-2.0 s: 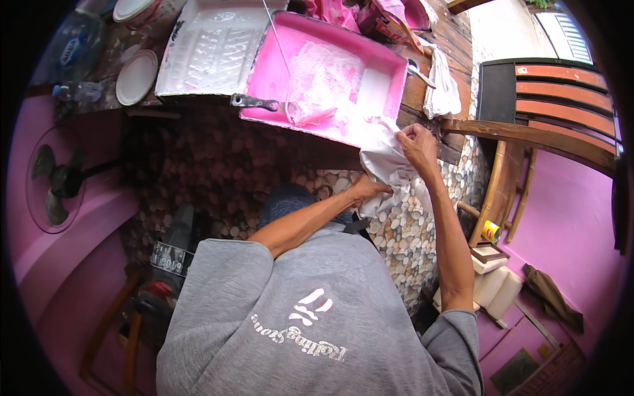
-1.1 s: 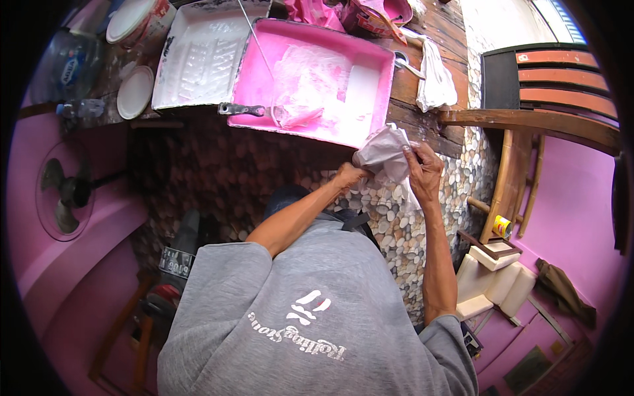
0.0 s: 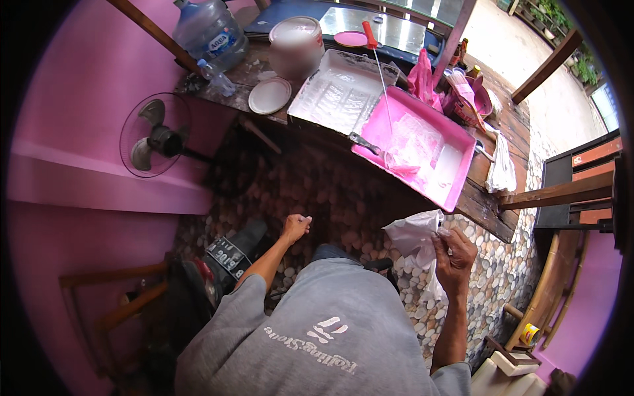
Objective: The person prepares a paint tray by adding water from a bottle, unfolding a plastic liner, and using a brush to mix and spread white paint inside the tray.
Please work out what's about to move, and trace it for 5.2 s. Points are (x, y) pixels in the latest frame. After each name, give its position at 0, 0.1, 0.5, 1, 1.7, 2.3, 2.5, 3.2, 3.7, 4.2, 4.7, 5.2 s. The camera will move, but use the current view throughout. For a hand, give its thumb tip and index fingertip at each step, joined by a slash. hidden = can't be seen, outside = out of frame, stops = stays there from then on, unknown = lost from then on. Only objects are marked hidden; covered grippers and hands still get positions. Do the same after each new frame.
white plastic bag: (416, 236) (401, 225) (310, 138) (259, 65) (279, 76) (266, 60) (277, 68) (279, 76) stops
small clear water bottle: (218, 79) (218, 79) (218, 79) (218, 79) (218, 79) (218, 79) (218, 79) (218, 79) (220, 80) (220, 93) (312, 154) (363, 195)
blue bottle cap: (202, 63) (202, 63) (202, 63) (202, 63) (202, 63) (202, 63) (202, 63) (202, 63) (204, 65) (203, 74) (298, 125) (357, 161)
left hand: (312, 218)/(310, 222) (300, 221)/(297, 226) (267, 219)/(267, 223) (242, 217)/(244, 219) (214, 124)/(214, 124) (214, 111)/(214, 110) (216, 112)/(216, 111) (207, 71)/(197, 66) (208, 68)/(206, 64) (206, 81)/(205, 74) (294, 139)/(302, 120) (354, 174)/(354, 157)
right hand: (436, 236)/(437, 234) (420, 224)/(422, 221) (313, 100)/(315, 101) (244, 30)/(247, 29) (283, 62)/(294, 59) (262, 38)/(262, 37) (278, 45)/(282, 46) (292, 61)/(281, 69) (278, 110)/(283, 109) (248, 124)/(265, 100) (304, 165)/(326, 138) (348, 195)/(373, 180)

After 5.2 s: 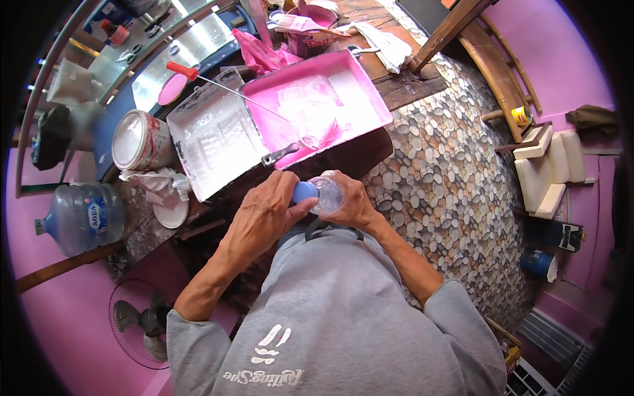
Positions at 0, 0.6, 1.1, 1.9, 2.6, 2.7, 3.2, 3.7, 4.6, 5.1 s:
small clear water bottle: (326, 195) (382, 150) (401, 135) (399, 133) (371, 156) (361, 163) (306, 193) (266, 206) (150, 247) (142, 242)
blue bottle cap: (304, 194) (303, 171) (294, 203) (310, 180) (329, 157) (325, 163) (271, 211) (224, 223) (122, 262) (117, 251)
left hand: (312, 202)/(293, 188) (309, 172)/(296, 174) (297, 202)/(289, 208) (315, 182)/(303, 181) (335, 161)/(326, 158) (332, 166)/(323, 164) (267, 195)/(265, 221) (231, 218)/(227, 224) (126, 254)/(126, 258) (118, 241)/(122, 251)
right hand: (318, 210)/(320, 179) (384, 163)/(391, 142) (397, 137)/(406, 125) (393, 136)/(405, 123) (375, 169)/(374, 143) (365, 176)/(362, 150) (313, 200)/(302, 175) (273, 214)/(262, 190) (267, 172)/(271, 152) (270, 170)/(272, 162)

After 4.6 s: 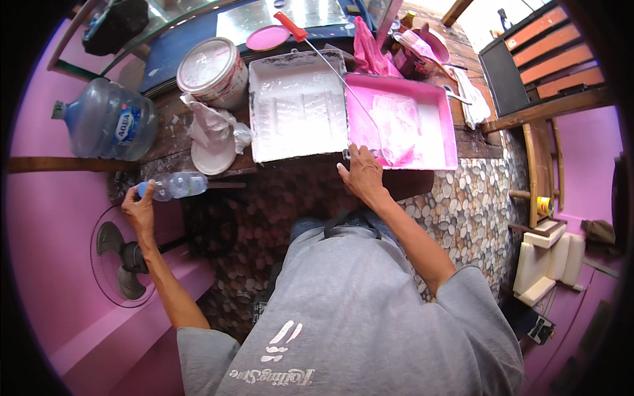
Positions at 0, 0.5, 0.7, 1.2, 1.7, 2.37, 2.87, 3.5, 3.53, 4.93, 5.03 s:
small clear water bottle: (178, 185) (163, 175) (162, 175) (168, 171) stops
blue bottle cap: (144, 189) (134, 173) (130, 177) (139, 170) stops
black-handled putty knife: (369, 153) (364, 154) (358, 157) (446, 155) (454, 148) (450, 126) (449, 112) (450, 103) (450, 103) (455, 150) (454, 154)
left hand: (150, 182)/(147, 186) (139, 164)/(138, 175) (140, 166)/(137, 179) (243, 209)/(230, 209) (301, 264)/(292, 263) (327, 271)/(320, 270) (349, 284)/(343, 285) (357, 284)/(352, 285) (356, 284)/(351, 284) (364, 284)/(358, 284) (363, 283)/(357, 284)
right hand: (340, 165)/(352, 148) (343, 164)/(349, 158) (337, 167)/(343, 161) (469, 165)/(469, 161) (459, 145)/(465, 140) (454, 133)/(455, 124) (448, 114)/(447, 106) (450, 107)/(449, 100) (450, 105)/(449, 98) (462, 148)/(464, 140) (460, 150)/(461, 142)

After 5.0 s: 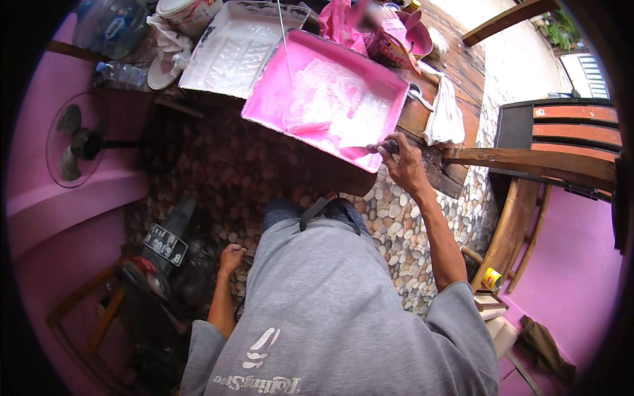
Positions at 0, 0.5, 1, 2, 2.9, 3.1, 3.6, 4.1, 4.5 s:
black-handled putty knife: (371, 149) (385, 140) (381, 140) (390, 119) (403, 102) (400, 98) (395, 107) (371, 157) (385, 144)
right hand: (382, 148)/(388, 140) (391, 144)/(399, 135) (388, 141)/(396, 132) (395, 124)/(399, 117) (403, 106)/(405, 96) (400, 101)/(403, 92) (394, 112)/(396, 102) (380, 170)/(379, 160) (393, 152)/(400, 144)

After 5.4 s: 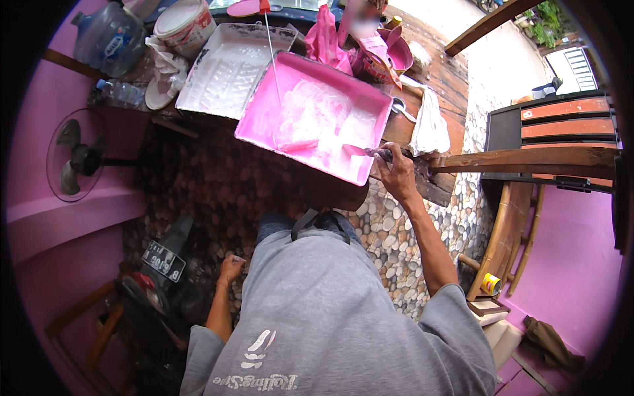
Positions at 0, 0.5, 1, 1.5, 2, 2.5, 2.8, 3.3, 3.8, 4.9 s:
black-handled putty knife: (371, 151) (370, 154) (371, 152) (374, 153) (374, 144) (372, 136) (375, 130) (373, 127) (386, 110) (386, 100)
right hand: (376, 157)/(383, 151) (376, 158)/(384, 149) (377, 155)/(385, 148) (379, 155)/(388, 148) (380, 147)/(389, 140) (380, 137)/(388, 129) (381, 128)/(390, 121) (379, 125)/(384, 115) (385, 113)/(391, 104) (391, 103)/(393, 94)

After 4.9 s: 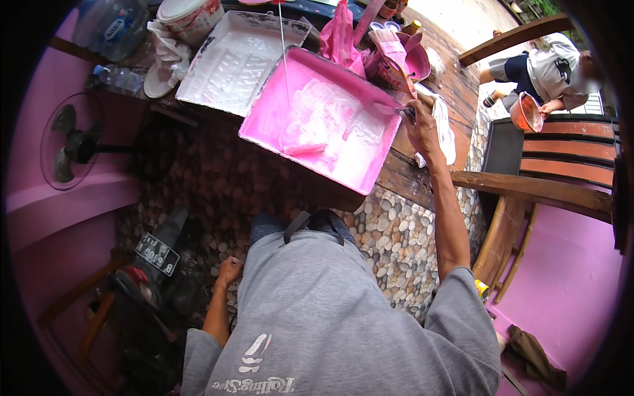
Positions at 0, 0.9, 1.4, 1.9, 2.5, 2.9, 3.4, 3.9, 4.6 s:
black-handled putty knife: (399, 111) (384, 143) (375, 172) (372, 179) (380, 164) (377, 160) (391, 132) (395, 123) (397, 140)
left hand: (241, 263)/(237, 262) (242, 261)/(238, 259) (242, 259)/(238, 257) (242, 260)/(237, 258) (243, 259)/(238, 257) (242, 258)/(238, 256) (240, 258)/(235, 257) (238, 264)/(235, 260) (204, 210)/(194, 207)
right hand: (404, 114)/(407, 106) (390, 150)/(394, 141) (382, 180)/(386, 171) (379, 183)/(386, 172) (384, 171)/(390, 164) (384, 161)/(391, 155) (395, 140)/(402, 133) (392, 130)/(397, 122) (405, 145)/(410, 140)

